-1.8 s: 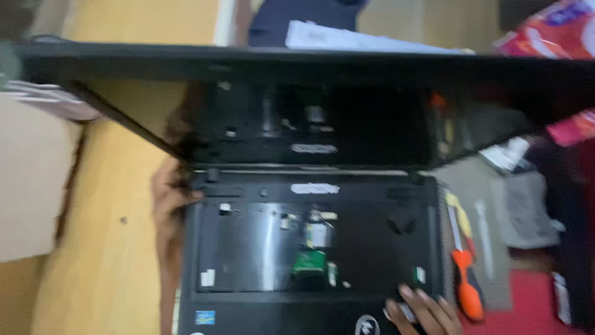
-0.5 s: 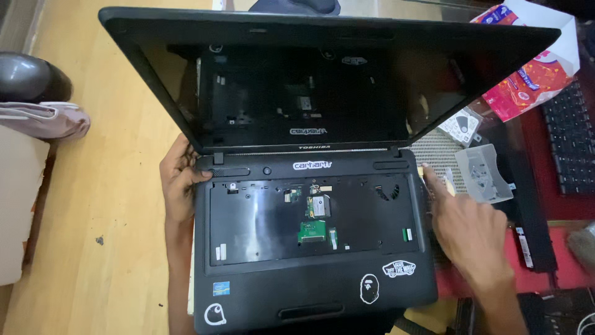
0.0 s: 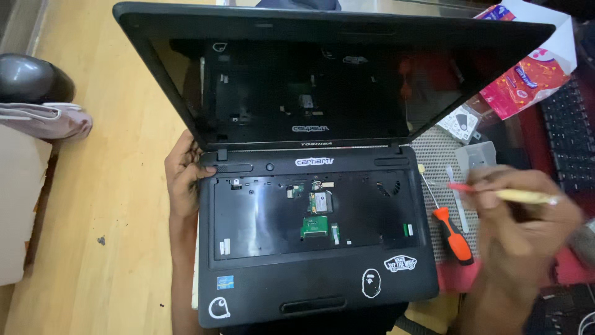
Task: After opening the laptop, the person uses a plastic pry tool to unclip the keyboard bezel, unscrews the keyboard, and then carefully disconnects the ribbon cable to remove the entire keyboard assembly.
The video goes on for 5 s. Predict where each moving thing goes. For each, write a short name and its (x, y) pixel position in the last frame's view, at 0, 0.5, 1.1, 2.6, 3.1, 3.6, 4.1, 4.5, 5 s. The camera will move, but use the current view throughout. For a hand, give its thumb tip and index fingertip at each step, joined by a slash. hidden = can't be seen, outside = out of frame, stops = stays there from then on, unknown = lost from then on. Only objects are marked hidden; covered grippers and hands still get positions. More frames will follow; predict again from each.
yellow and red pry tool: (507, 195) (349, 189) (331, 186) hidden (368, 190) (352, 188) (352, 187) (367, 183) (381, 207)
left hand: (211, 174)/(213, 134) (212, 173)/(210, 126) (298, 181)/(293, 180) (312, 184)/(318, 198) (317, 174)/(321, 181) (313, 164)/(319, 165) (306, 178)/(316, 179) (312, 164)/(316, 165) (313, 170)/(316, 171)
right hand: (479, 192)/(488, 185) (345, 189)/(337, 181) (342, 187)/(329, 187) (342, 189)/(337, 207) (351, 186)/(346, 180) (343, 184)/(336, 181) (342, 184)/(334, 179) (352, 182)/(351, 176) (357, 203)/(358, 202)

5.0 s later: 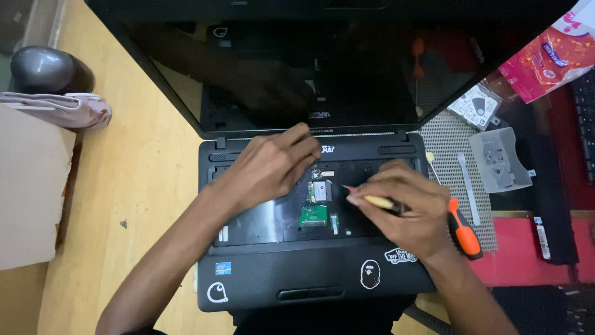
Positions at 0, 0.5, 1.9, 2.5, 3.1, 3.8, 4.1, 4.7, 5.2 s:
yellow and red pry tool: (374, 199) (350, 190) hidden (350, 194) (408, 179) (471, 196) (450, 193) (419, 181) (428, 214)
left hand: (310, 159)/(314, 161) (303, 166)/(314, 168) (306, 164)/(314, 165) (302, 147)/(310, 152) (327, 306)/(317, 246) (312, 287)/(309, 252) (306, 269)/(313, 250) (307, 274)/(317, 251) (314, 267)/(319, 245)
right hand: (353, 194)/(353, 193) (343, 187)/(334, 184) (332, 189)/(320, 181) (344, 189)/(334, 188) (398, 169)/(389, 161) (460, 191)/(478, 167) (432, 190)/(442, 158) (395, 185)/(424, 145) (401, 201)/(406, 187)

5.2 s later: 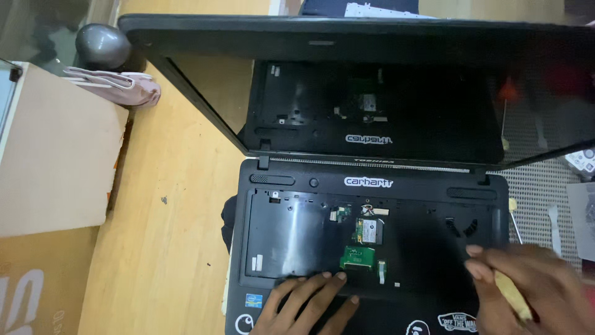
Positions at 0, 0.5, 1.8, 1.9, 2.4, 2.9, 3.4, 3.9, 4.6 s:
yellow and red pry tool: (507, 288) (510, 282) (361, 231) (364, 234) (358, 240) (361, 237) (356, 236) (357, 231) (364, 235)
left hand: (351, 315)/(361, 297) (351, 310)/(361, 297) (350, 309)/(362, 299) (343, 317)/(356, 305) (317, 266)/(324, 229) (316, 265)/(328, 229) (315, 267)/(327, 229) (317, 264)/(328, 228) (308, 224)/(335, 218)
right hand: (469, 262)/(479, 247) (471, 252)/(469, 227) (378, 260)/(365, 227) (376, 257)/(363, 231) (366, 254)/(352, 234) (373, 249)/(357, 231) (367, 249)/(353, 233) (367, 241)/(353, 224) (372, 241)/(356, 231)

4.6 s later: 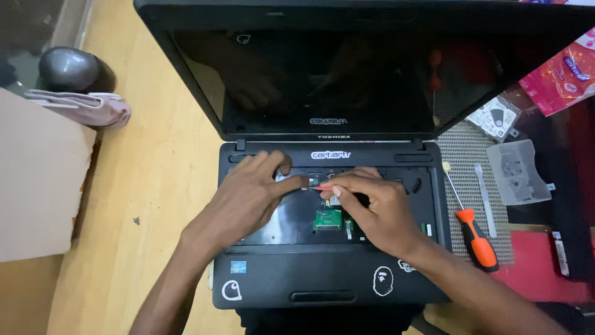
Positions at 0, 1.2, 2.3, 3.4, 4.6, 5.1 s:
yellow and red pry tool: (327, 188) (363, 186) (344, 184) (348, 185) (342, 187) (345, 183)
left hand: (281, 192)/(304, 183) (288, 177)/(301, 182) (292, 165)/(297, 175) (300, 181)/(304, 185) (298, 174)/(299, 187) (296, 180)/(304, 192)
right hand: (334, 191)/(321, 186) (350, 185)/(348, 181) (333, 179)/(330, 176) (337, 181)/(336, 180) (335, 182)/(329, 178) (338, 180)/(331, 178)

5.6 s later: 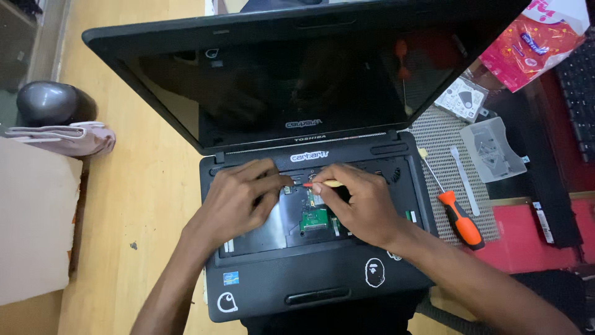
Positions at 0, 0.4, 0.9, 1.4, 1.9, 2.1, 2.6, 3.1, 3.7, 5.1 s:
yellow and red pry tool: (325, 184) (321, 186) (324, 186) (319, 189) (314, 191) (311, 190) (310, 192) (308, 199) (301, 197) (396, 223)
left hand: (275, 185)/(287, 191) (278, 185)/(288, 191) (262, 170)/(278, 176) (265, 172)/(278, 178) (267, 173)/(276, 178) (265, 173)/(276, 177) (268, 176)/(284, 169) (270, 184)/(284, 190) (269, 174)/(286, 172) (356, 312)/(330, 245)
right hand: (316, 181)/(312, 180) (313, 182)/(309, 179) (313, 183)/(309, 183) (310, 188)/(304, 184) (312, 197)/(302, 199) (315, 198)/(300, 193) (313, 196)/(298, 191) (319, 205)/(304, 207) (315, 204)/(298, 201) (383, 228)/(372, 216)

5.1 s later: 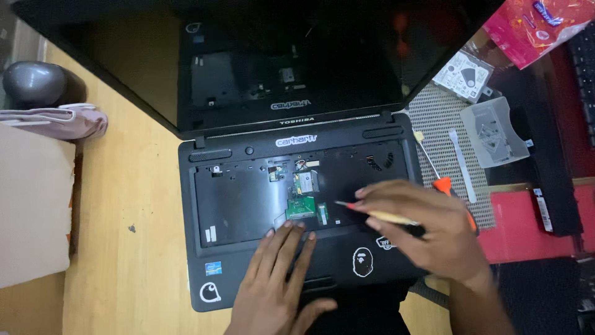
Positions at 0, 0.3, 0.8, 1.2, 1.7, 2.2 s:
yellow and red pry tool: (381, 215) (338, 215) (342, 214) (337, 225) (341, 224) hidden
left hand: (340, 304)/(314, 236) (335, 275)/(317, 224) (331, 270)/(318, 222) (332, 269)/(317, 217) (328, 264)/(313, 214) (328, 262)/(313, 214)
right hand: (368, 221)/(356, 208) (354, 233)/(341, 219) (357, 239)/(344, 216) (353, 235)/(340, 226) (356, 234)/(343, 227) (348, 229)/(336, 223)

